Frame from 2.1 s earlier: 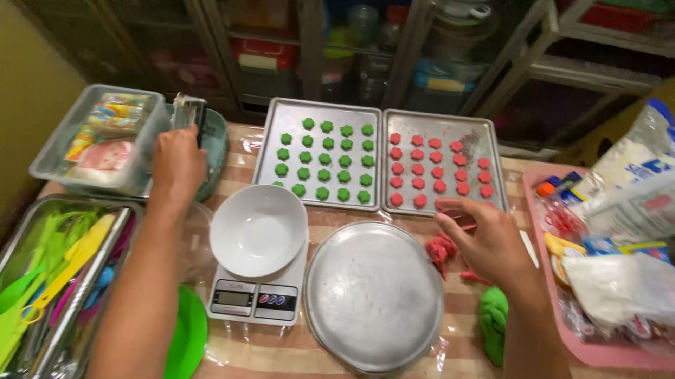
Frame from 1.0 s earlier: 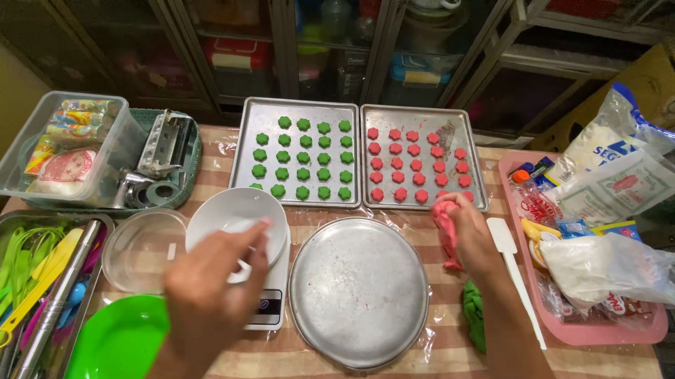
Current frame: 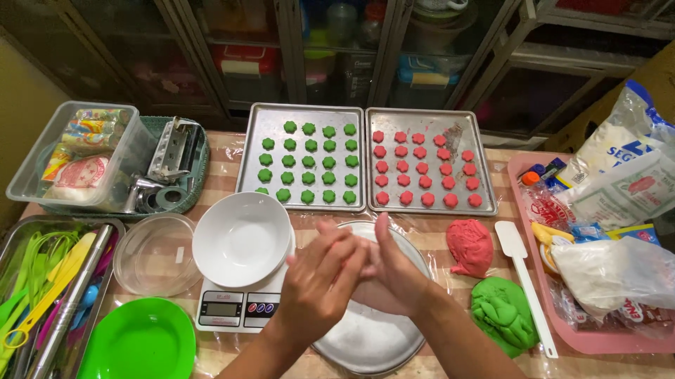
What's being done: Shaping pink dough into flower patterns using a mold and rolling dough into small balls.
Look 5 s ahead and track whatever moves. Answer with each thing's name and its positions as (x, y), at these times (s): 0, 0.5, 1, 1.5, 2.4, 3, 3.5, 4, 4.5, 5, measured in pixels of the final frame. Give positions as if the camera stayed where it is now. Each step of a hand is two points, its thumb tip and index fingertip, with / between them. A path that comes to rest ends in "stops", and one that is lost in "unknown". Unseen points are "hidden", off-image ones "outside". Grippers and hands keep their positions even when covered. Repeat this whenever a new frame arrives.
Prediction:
pink dough ball: (385, 236) (341, 245) (370, 257) (339, 256) (337, 252) (363, 258) (317, 242) (277, 229) (259, 236) (251, 248)
white spatula: (525, 280) (525, 280) (525, 280) (525, 280) (525, 280) (525, 280) (525, 280) (525, 280) (522, 270) (520, 262)
left hand: (366, 258)/(362, 246) (305, 244)/(354, 238) (310, 349)/(276, 302) (293, 353)/(252, 305) (320, 372)/(289, 320) (334, 341)/(323, 318) (399, 285)/(374, 233) (299, 220)/(291, 213) (279, 244)/(252, 227) (416, 268)/(396, 262)
right hand: (385, 215)/(311, 227) (329, 301)/(323, 243) (373, 226)/(363, 265) (313, 253)/(325, 267) (318, 259)/(322, 243) (341, 246)/(329, 228) (398, 214)/(325, 219) (399, 217)/(362, 222) (490, 238)/(497, 240) (511, 272)/(527, 268)

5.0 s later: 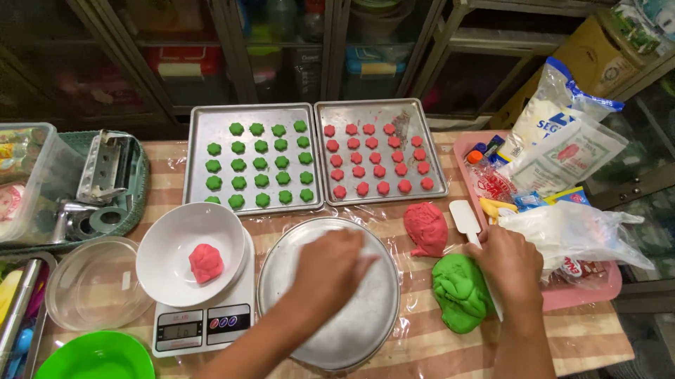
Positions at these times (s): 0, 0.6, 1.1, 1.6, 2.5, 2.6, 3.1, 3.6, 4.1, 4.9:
small pink dough piece: hidden hidden hidden hidden hidden hidden hidden (405, 241) (334, 218) (214, 254)
white spatula: (474, 238) (482, 231) (454, 225) (451, 225) (448, 255) (444, 258) (420, 252) (420, 265) (430, 256) (457, 229)
left hand: (377, 259)/(358, 255) (447, 250)/(420, 240) (429, 249)/(418, 232) (425, 241)/(422, 231) (417, 237)/(407, 239) (421, 241)/(407, 240) (398, 243)/(401, 245) (387, 253)/(391, 256) (347, 237)/(339, 235) (183, 231)/(172, 225)
right hand: (467, 249)/(481, 243) (481, 235)/(482, 241) (454, 218)/(445, 225) (452, 215)/(444, 222) (450, 266)/(457, 271) (444, 268)/(450, 269) (416, 260)/(424, 270) (416, 272)/(420, 280) (430, 260)/(436, 268) (458, 222)/(458, 227)

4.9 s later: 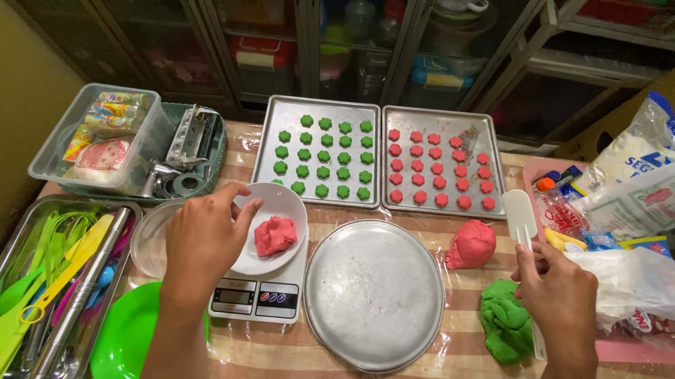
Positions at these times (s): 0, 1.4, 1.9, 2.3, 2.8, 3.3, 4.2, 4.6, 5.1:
pink dough ball: (274, 237) (276, 237) (326, 211) (419, 212) (392, 191) (408, 180) (415, 195) (419, 203) (450, 215)
white spatula: (526, 253) (537, 258) (538, 280) stops
left hand: (259, 204)/(249, 197) (275, 245)/(285, 228) (330, 203)/(321, 214) (430, 191)/(396, 216) (424, 194)/(406, 153) (351, 145)/(428, 163) (419, 210)/(402, 222) (392, 197)/(431, 168) (431, 243)/(416, 157)
right hand: (521, 247)/(518, 252) (542, 265)/(541, 253) (470, 232)/(473, 198) (447, 171)/(407, 217) (481, 162)/(397, 153) (398, 198)/(400, 150) (461, 173)/(369, 171) (406, 192)/(404, 165) (508, 168)/(442, 203)

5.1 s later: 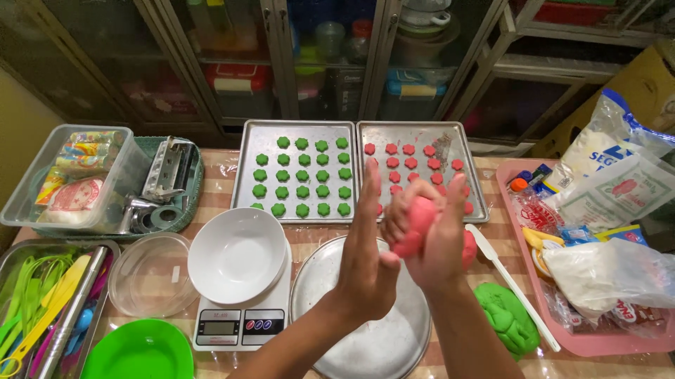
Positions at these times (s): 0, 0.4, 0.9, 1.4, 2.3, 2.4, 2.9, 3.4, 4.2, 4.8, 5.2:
pink dough ball: (415, 226) (343, 231) (372, 246) (398, 245) (390, 247) (398, 241) (399, 245) (366, 251) (393, 246) (399, 247) (335, 255)
left hand: (388, 259)/(373, 175) (317, 206)/(356, 221) (350, 222)/(369, 205) (395, 257)/(393, 187) (371, 265)/(376, 183) (384, 248)/(386, 187) (382, 258)/(381, 186) (334, 235)/(358, 168) (370, 229)/(375, 189) (386, 244)/(384, 191) (280, 211)/(303, 147)
right hand: (463, 177)/(407, 215) (406, 200)/(363, 169) (387, 260)/(342, 205) (470, 253)/(427, 161) (443, 242)/(398, 157) (463, 242)/(420, 149) (462, 227)/(422, 147) (450, 231)/(418, 149) (459, 231)/(412, 152) (470, 215)/(417, 145) (363, 286)/(349, 193)

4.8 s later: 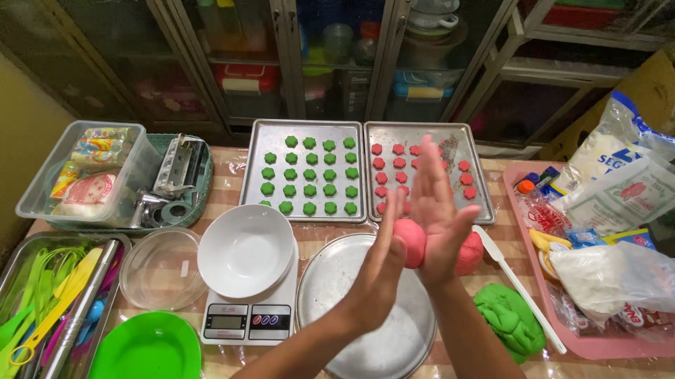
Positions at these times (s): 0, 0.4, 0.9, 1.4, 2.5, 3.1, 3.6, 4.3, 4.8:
pink dough ball: (408, 243) (346, 249) (394, 253) (406, 253) (353, 253) (372, 256) (405, 248) (374, 243) (396, 232)
left hand: (397, 239)/(394, 189) (294, 204)/(315, 144) (380, 231)/(388, 181) (412, 263)/(389, 198) (307, 209)/(325, 153) (344, 220)/(359, 166) (417, 253)/(395, 192) (345, 205)/(370, 218) (395, 233)/(398, 201)
right hand: (480, 212)/(427, 143) (375, 279)/(359, 190) (475, 227)/(437, 151) (473, 219)/(439, 147) (470, 226)/(422, 152) (425, 275)/(387, 184) (458, 208)/(428, 152) (372, 235)/(348, 201) (436, 220)/(393, 210)

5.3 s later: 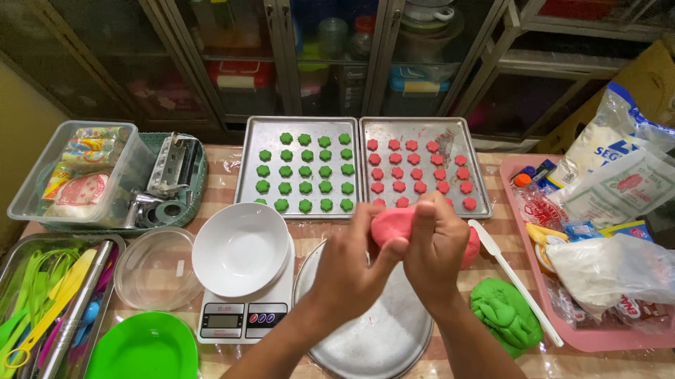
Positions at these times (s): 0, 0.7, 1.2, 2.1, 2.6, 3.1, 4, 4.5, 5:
left hand: (404, 246)/(393, 227) (392, 239)/(384, 237) (396, 237)/(383, 229) (404, 236)/(383, 234) (386, 226)/(365, 245) (404, 234)/(392, 215) (390, 229)/(382, 239) (401, 239)/(379, 243) (389, 227)/(374, 233)
right hand: (428, 205)/(419, 232) (423, 218)/(399, 230) (421, 208)/(391, 217) (422, 193)/(425, 238) (407, 199)/(410, 230) (419, 193)/(419, 215) (416, 197)/(403, 217) (402, 197)/(411, 230) (407, 197)/(415, 224)

